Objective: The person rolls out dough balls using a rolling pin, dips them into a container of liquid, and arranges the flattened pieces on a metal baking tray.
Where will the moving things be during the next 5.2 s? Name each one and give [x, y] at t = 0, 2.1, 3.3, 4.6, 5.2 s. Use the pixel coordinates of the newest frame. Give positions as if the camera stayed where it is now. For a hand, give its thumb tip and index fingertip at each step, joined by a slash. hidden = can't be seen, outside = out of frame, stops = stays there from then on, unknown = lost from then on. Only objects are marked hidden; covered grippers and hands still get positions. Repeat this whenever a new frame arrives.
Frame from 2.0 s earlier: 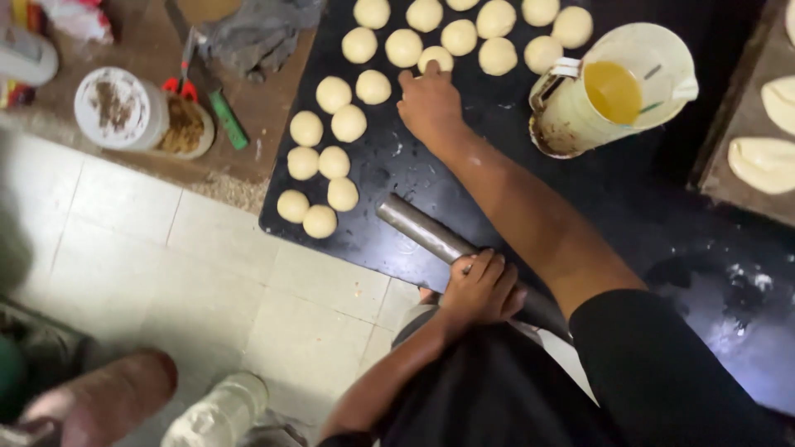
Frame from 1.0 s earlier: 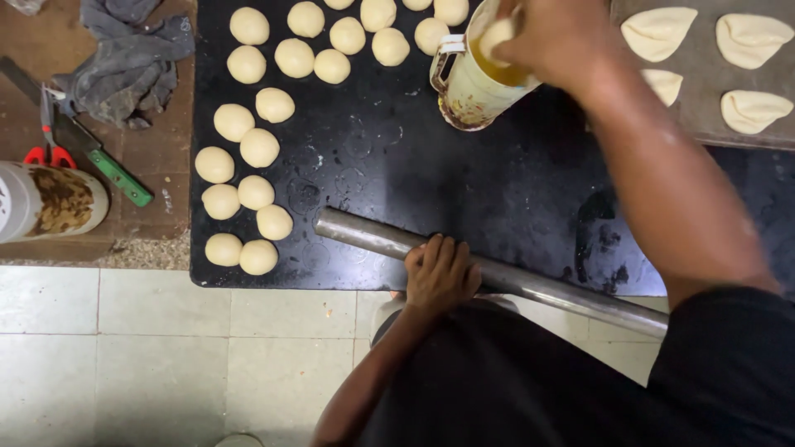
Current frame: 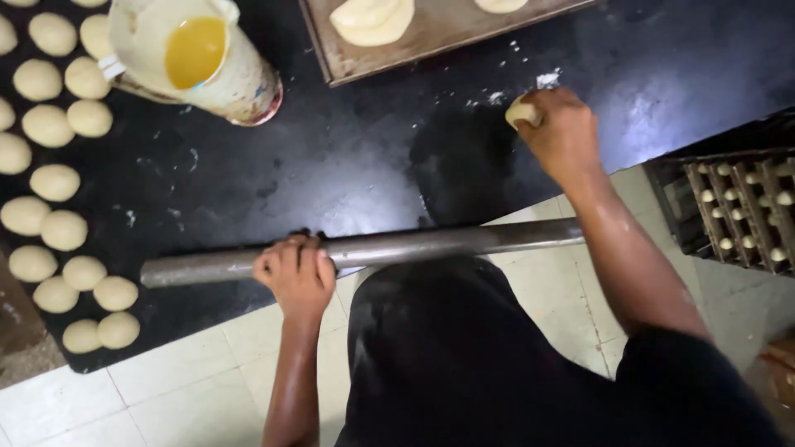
long metal rolling pin: [370, 250] [370, 186] [351, 244] [340, 244] [326, 243]
pale dough piece: [523, 114] [486, 160] [490, 178] hidden hidden
pale dough piece: [47, 125] [47, 125] [47, 125] [47, 125] [82, 101]
left hand: [329, 247]/[319, 232] [403, 136]/[379, 112] [405, 255]/[388, 220] [394, 264]/[381, 226] [408, 252]/[396, 217]
right hand: [521, 116]/[528, 92] [533, 94]/[546, 67] [515, 184]/[515, 171] outside [59, 132]/[20, 97]

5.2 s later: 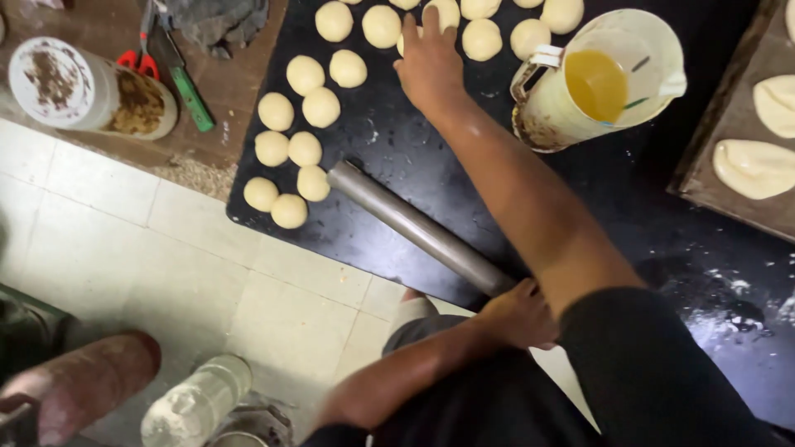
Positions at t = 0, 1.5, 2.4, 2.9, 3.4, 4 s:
long metal rolling pin: [484, 276] [497, 279] [547, 283] [537, 280] [549, 242] [520, 293]
pale dough piece: [411, 42] [676, 318] [666, 319] [677, 310] [645, 313] [644, 312]
left hand: [554, 341]/[570, 308] [543, 333]/[554, 294] [591, 326]/[581, 283] [589, 316]/[607, 280] [630, 238]/[614, 211] [551, 333]/[562, 299]
right hand: [399, 61]/[406, 22] [666, 323]/[675, 302] [719, 349]/[738, 328] [708, 358]/[733, 329] [739, 275]/[751, 262] [659, 299]/[663, 293]

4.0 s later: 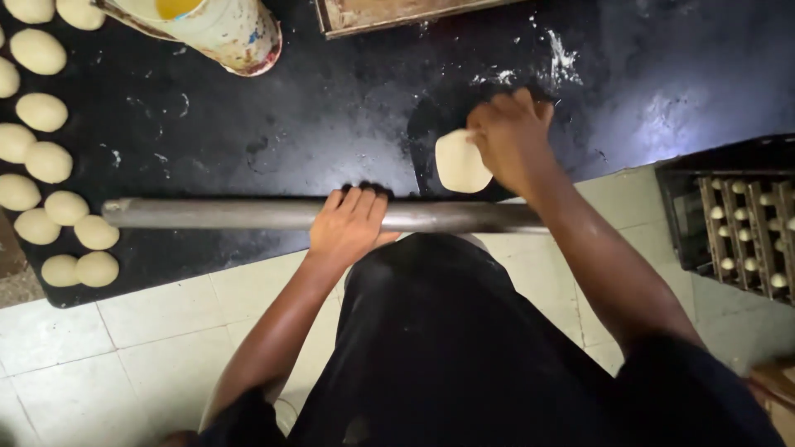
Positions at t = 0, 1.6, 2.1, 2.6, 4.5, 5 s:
long metal rolling pin: [342, 215] [322, 216] [354, 199] [198, 174] [352, 141] [356, 189]
pale dough piece: [97, 232] [97, 232] [97, 232] [70, 218] [486, 133] [473, 128]
left hand: [396, 231]/[380, 196] [385, 238]/[373, 196] [399, 206]/[392, 194] [408, 225]/[399, 191] [425, 114]/[396, 87] [421, 196]/[410, 155]
right hand: [472, 140]/[472, 133] outside [310, 164]/[314, 154] [82, 237]/[80, 237] [556, 73]/[569, 42] [543, 160]/[550, 129]

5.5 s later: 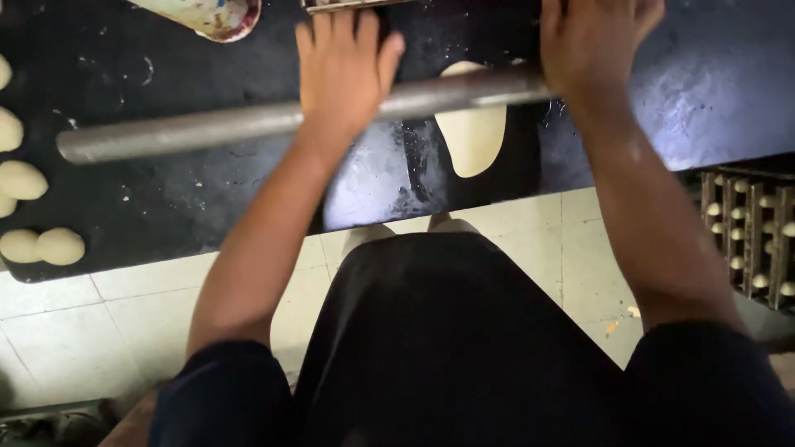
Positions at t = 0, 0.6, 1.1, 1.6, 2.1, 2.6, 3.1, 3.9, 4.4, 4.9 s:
long metal rolling pin: [333, 113] [328, 193] [323, 200] [325, 212] [315, 205] [320, 204] [327, 209] [299, 202] [328, 202] [347, 191]
pale dough piece: [471, 120] [464, 118] [471, 144] [473, 148] hidden hidden hidden hidden hidden hidden
pale dough piece: [60, 246] [60, 246] [60, 246] [60, 246] [60, 246] [60, 246] [60, 246] [251, 178] [541, 67] [481, 141]
left hand: [397, 46]/[373, 16] [400, 210]/[379, 176] [399, 221]/[380, 183] [300, 202]/[283, 183] [294, 196]/[278, 175] [305, 201]/[280, 182] [309, 197]/[298, 190] [282, 188]/[262, 173] [309, 189]/[298, 174] [410, 208]/[381, 174]

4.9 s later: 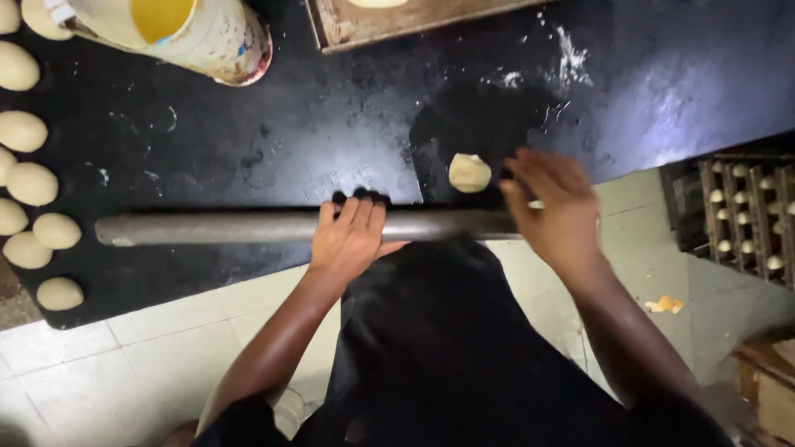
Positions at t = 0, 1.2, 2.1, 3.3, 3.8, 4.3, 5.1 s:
long metal rolling pin: [345, 226] [346, 168] [347, 206] [331, 226] [320, 215] [324, 211] [325, 205]
pale dough piece: [468, 173] [460, 157] [454, 150] [451, 156] hidden hidden hidden
metal baking tray with folded dough pieces: [410, 16] [410, 16] [410, 16] [410, 16] [410, 16] [410, 16] outside
left hand: [407, 238]/[376, 208] [383, 143]/[358, 122] [389, 213]/[358, 184] [298, 220]/[279, 202] [288, 219]/[271, 199] [284, 220]/[264, 200] [277, 216]/[252, 196]
right hand: [501, 188]/[507, 167] [556, 99]/[559, 90] [539, 151]/[540, 136] [466, 153]/[475, 136] outside unknown

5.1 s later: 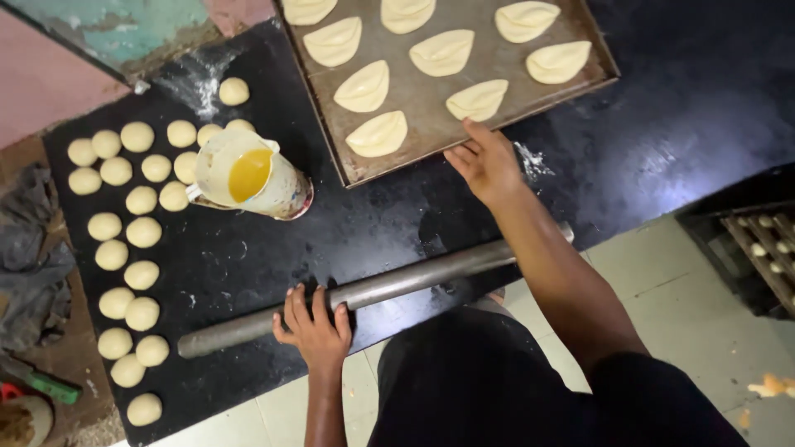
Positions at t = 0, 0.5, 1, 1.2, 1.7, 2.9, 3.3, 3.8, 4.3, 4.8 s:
long metal rolling pin: [376, 289] [368, 268] [257, 243] [88, 264] stops
pale dough piece: [523, 6] [520, 27] [512, 106] [571, 193] outside outside outside hidden hidden hidden
pale dough piece: hidden outside [505, 61] [575, 143] outside [536, 428] [556, 443] hidden hidden hidden
pale dough piece: hidden outside [409, 48] [491, 96] outside [491, 369] hidden hidden hidden hidden
pale dough piece: hidden hidden [483, 27] [534, 161] outside [548, 395] hidden hidden hidden hidden
metal baking tray with folded dough pieces: [422, 31] [463, 78] [438, 146] [491, 200] outside [467, 429] outside outside hidden hidden
left hand: [339, 301]/[319, 288] [329, 287]/[311, 272] [311, 275]/[307, 263] [334, 232]/[346, 232] [441, 390]/[432, 399] [395, 400]/[385, 408] [399, 427]/[394, 432] outside outside outside
right hand: [474, 125]/[467, 119] [510, 178]/[503, 162] [500, 282]/[496, 250] [468, 347]/[483, 319] outside outside outside outside outside outside

